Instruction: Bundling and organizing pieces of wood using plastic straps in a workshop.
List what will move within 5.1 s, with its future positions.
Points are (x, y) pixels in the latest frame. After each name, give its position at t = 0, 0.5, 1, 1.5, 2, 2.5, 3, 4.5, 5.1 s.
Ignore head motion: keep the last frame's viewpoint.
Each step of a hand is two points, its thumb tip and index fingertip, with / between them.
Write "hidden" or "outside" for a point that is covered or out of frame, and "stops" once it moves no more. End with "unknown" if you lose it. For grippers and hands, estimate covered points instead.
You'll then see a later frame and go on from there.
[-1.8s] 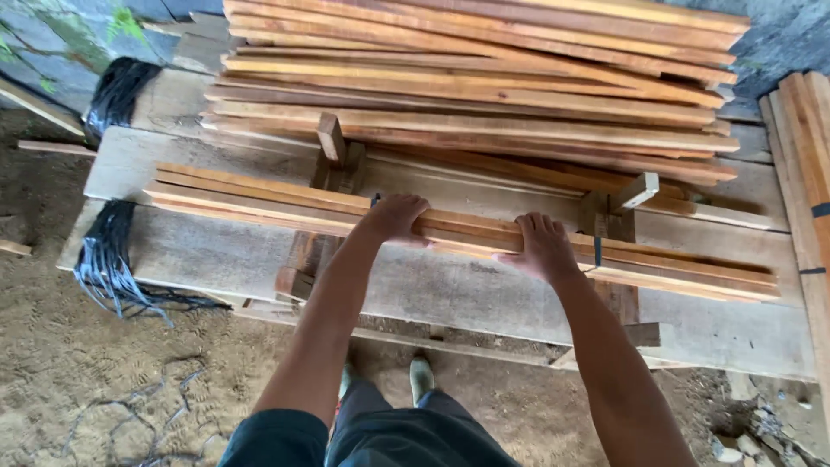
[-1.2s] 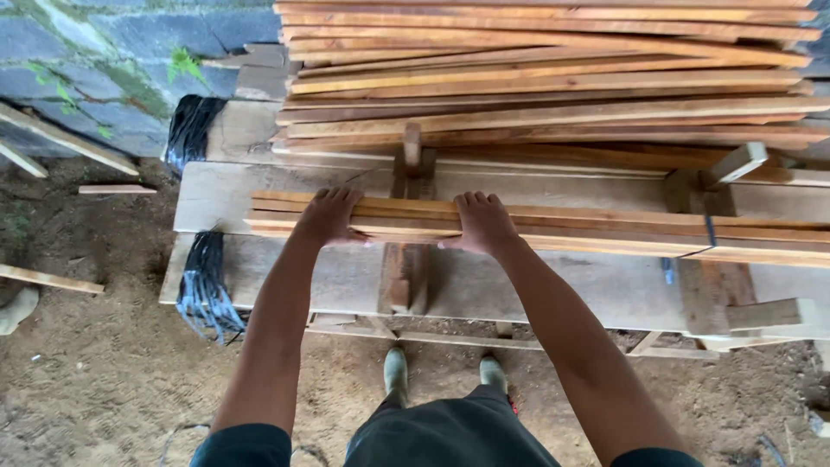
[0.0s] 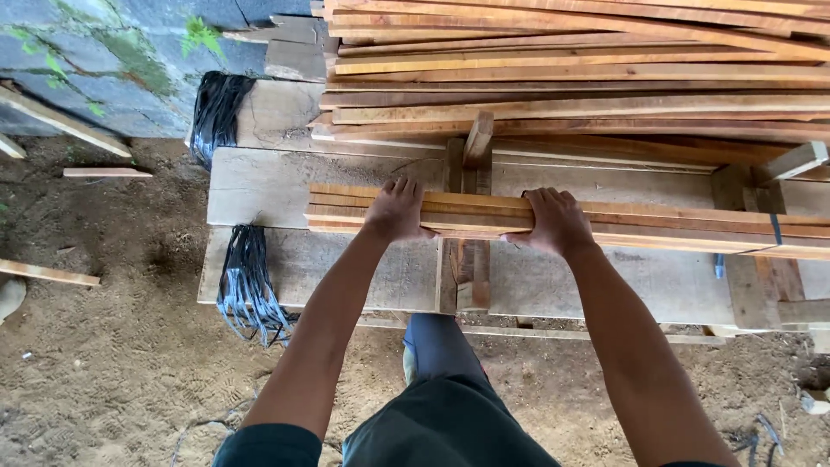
left hand: (430, 239)/(416, 190) (430, 238)/(425, 192) (291, 193)/(312, 179) (276, 201)/(307, 188) (280, 200)/(307, 191) (286, 209)/(300, 208) (316, 181)/(328, 169) (486, 248)/(483, 199) (494, 239)/(492, 197)
right hand: (511, 239)/(529, 201) (514, 242)/(528, 203) (420, 241)/(437, 198) (380, 239)/(397, 197) (385, 237)/(399, 201) (379, 231)/(398, 197) (384, 232)/(399, 198) (543, 241)/(560, 205) (535, 241)/(559, 206)

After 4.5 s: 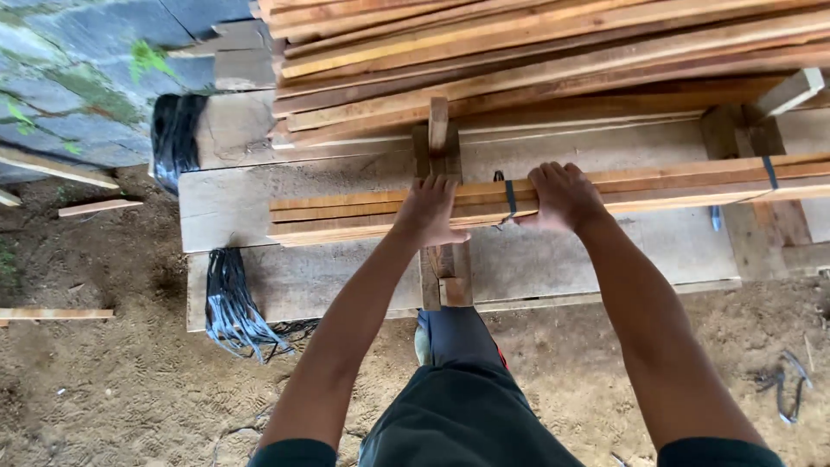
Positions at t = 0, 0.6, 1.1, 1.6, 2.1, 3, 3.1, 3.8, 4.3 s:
bundle of wooden slats tied with black straps: (629, 188) (633, 191) (629, 198) (632, 199) (634, 196) (611, 161) stops
left hand: (463, 237)/(454, 186) (470, 227)/(462, 184) (545, 234)/(529, 185) (558, 224)/(538, 185) (556, 222)/(537, 186) (540, 155)/(524, 136) (538, 151)/(519, 137) (603, 170)/(582, 130) (511, 187)/(552, 153)
right hand: (523, 222)/(537, 182) (515, 223)/(535, 184) (536, 228)/(542, 187) (718, 213)/(746, 171) (719, 213)/(745, 173) (705, 151)/(717, 125) (701, 148)/(716, 125) (636, 168)/(651, 124) (706, 182)/(720, 135)

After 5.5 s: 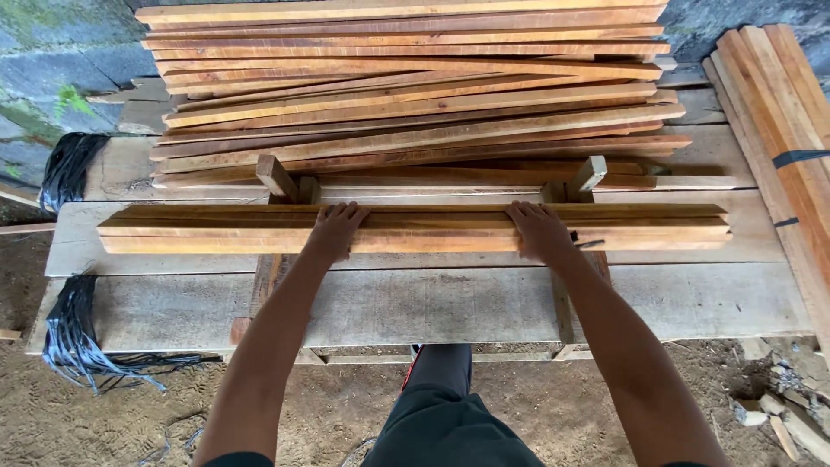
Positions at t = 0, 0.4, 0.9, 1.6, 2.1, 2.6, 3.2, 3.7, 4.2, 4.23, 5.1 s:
bundle of wooden slats tied with black straps: (425, 230) (431, 210) stops
left hand: (342, 251)/(366, 209) (341, 224)/(356, 186) (422, 232)/(424, 185) (383, 235)/(370, 197) (386, 230)/(371, 191) (398, 229)/(380, 187) (396, 226)/(374, 194) stops
right hand: (523, 250)/(508, 210) (534, 213)/(527, 192) (434, 232)/(432, 185) (496, 232)/(505, 194) (484, 222)/(504, 189) (467, 222)/(489, 194) stops

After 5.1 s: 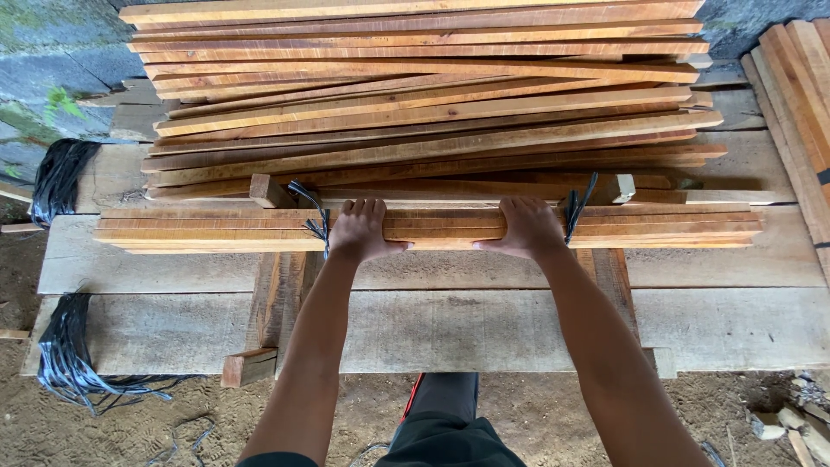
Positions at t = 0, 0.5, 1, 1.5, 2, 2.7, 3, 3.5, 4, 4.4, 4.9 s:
bundle of wooden slats tied with black straps: (437, 230) (438, 229) (438, 230) (440, 251) (439, 277) (438, 279) (441, 270) (446, 264) (443, 246) stops
left hand: (403, 249)/(379, 213) (403, 249)/(379, 215) (405, 249)/(379, 215) (404, 270)/(379, 231) (406, 297)/(380, 262) (410, 295)/(383, 258) (407, 279)/(391, 242) (412, 265)/(396, 237) (402, 245)/(388, 218) stops
right hand: (482, 246)/(507, 214) (482, 247)/(507, 216) (481, 249)/(505, 217) (482, 270)/(508, 236) (484, 301)/(510, 266) (488, 293)/(509, 259) (490, 280)/(509, 246) (490, 266)/(509, 235) (489, 244)/(507, 216) (491, 240)/(506, 219) (495, 237)/(506, 218)

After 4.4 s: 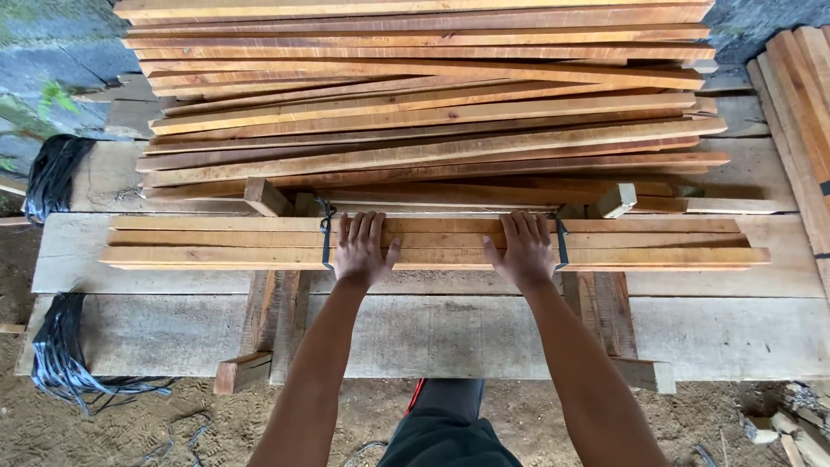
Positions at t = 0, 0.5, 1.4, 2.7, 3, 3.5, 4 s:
bundle of wooden slats tied with black straps: (437, 243) (437, 240) (434, 241) (430, 245) (433, 242) (434, 246) (438, 271)
left hand: (395, 242)/(382, 214) (391, 240)/(383, 216) (389, 238)/(381, 213) (397, 248)/(400, 237) (392, 248)/(405, 270) (362, 229)/(377, 252) (341, 253)/(368, 264)
right hand: (486, 237)/(501, 216) (489, 235)/(501, 215) (491, 235)/(499, 214) (474, 242)/(490, 227) (449, 222)/(465, 224) (440, 218)/(454, 219) (467, 284)/(485, 266)

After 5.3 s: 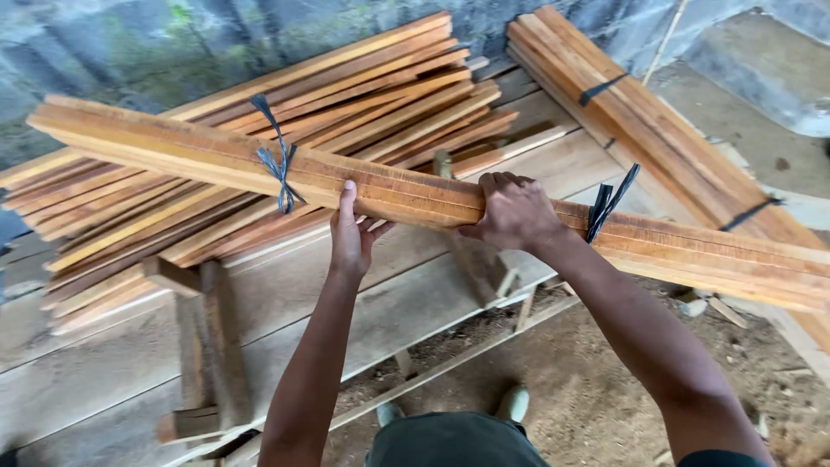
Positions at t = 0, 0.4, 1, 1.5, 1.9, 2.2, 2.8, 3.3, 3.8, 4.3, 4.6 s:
bundle of wooden slats tied with black straps: (428, 201) (554, 192) (635, 150) (656, 133) (685, 126) (678, 150) (673, 146) (678, 134) (693, 126) (689, 118) (689, 118)
left hand: (349, 180)/(362, 191) (487, 158)/(479, 176) (588, 113)/(562, 144) (615, 99)/(592, 129) (647, 85)/(612, 115) (655, 125)/(611, 122) (656, 131)/(626, 138) (652, 117)/(612, 114) (665, 112)/(627, 101) (644, 106)/(618, 99) (589, 104)/(568, 95)
right hand: (460, 233)/(487, 196) (582, 225)/(613, 197) (658, 185)/(688, 171) (673, 155)/(701, 151) (701, 143)/(729, 144) (690, 170)/(717, 168) (690, 168)/(711, 164) (686, 154)/(710, 145) (699, 133)/(719, 134) (702, 91)/(704, 95) (642, 79)/(642, 69)

